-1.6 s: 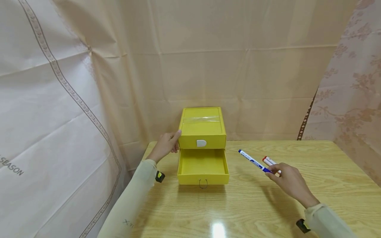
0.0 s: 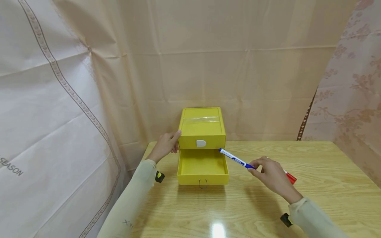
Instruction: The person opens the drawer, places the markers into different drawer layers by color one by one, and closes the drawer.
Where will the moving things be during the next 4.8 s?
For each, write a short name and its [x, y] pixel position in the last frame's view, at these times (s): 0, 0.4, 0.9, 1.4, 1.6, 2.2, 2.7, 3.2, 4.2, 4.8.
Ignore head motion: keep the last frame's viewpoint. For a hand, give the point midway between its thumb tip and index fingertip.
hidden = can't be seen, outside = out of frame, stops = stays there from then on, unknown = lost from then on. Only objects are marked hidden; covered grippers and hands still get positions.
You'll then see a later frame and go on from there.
white marker with blue cap: [236, 159] [232, 160] [226, 161] [221, 164] [219, 164] [215, 169] [215, 171] [213, 172] [209, 162] [209, 162]
right hand: [249, 170] [245, 171] [239, 171] [234, 172] [233, 172] [227, 171] [226, 169] [226, 170] [231, 175] [227, 185]

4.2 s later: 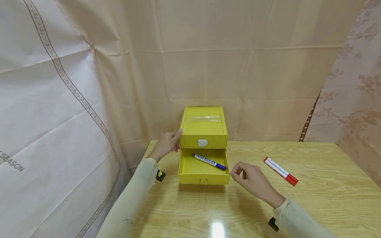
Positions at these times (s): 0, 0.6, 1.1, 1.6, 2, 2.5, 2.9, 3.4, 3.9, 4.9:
right hand: [232, 175] [228, 186] [222, 190] [214, 190] [209, 190] [206, 188] [204, 186] [204, 186] [203, 185] [202, 175]

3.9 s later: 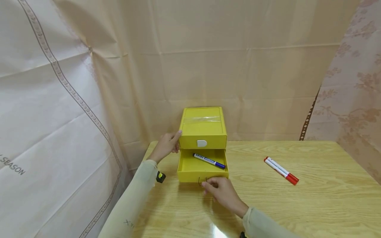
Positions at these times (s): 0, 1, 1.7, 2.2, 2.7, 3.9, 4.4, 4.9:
yellow drawer with wire loop handle: [203, 166] [203, 162] [203, 158] [203, 156] stops
right hand: [203, 186] [202, 175] [203, 168] [203, 163] [204, 160] [204, 159] [208, 165] [208, 167]

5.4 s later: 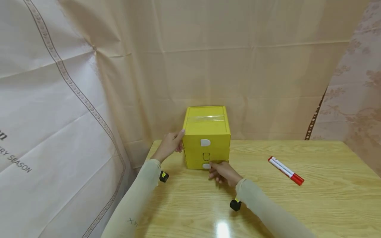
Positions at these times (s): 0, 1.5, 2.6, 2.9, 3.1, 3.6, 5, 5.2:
yellow drawer with white handle: [207, 165] [207, 166] [207, 175] [207, 177] stops
right hand: [210, 168] [209, 171] [209, 188] [208, 192] [208, 194] [210, 197] [251, 183] [259, 181]

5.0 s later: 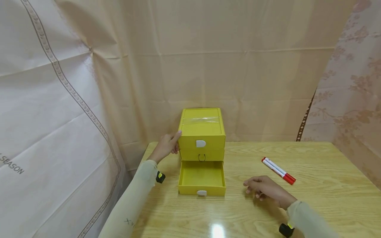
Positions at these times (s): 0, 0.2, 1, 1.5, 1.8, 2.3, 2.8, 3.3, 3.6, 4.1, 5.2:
white marker with red cap: [280, 169] [280, 169] [280, 169] [280, 169] [279, 169] [280, 170] [284, 168] [282, 165] [280, 162] [276, 162] [269, 164]
right hand: [245, 183] [253, 180] [281, 172] [290, 172] [288, 174] [290, 178] [292, 180] [289, 176] [288, 173] [284, 173] [278, 175]

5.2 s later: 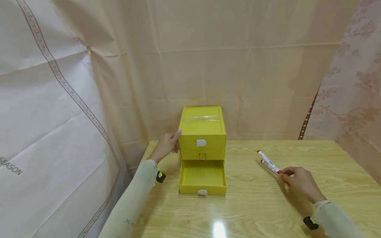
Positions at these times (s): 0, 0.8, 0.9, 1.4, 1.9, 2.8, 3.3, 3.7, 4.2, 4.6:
white marker with red cap: [270, 163] [264, 166] [262, 167] [258, 167] [254, 168] [246, 169] [243, 170] [238, 170] [232, 170] [228, 171]
right hand: [280, 174] [274, 176] [274, 177] [269, 178] [265, 179] [258, 179] [254, 180] [249, 179] [244, 179] [238, 179]

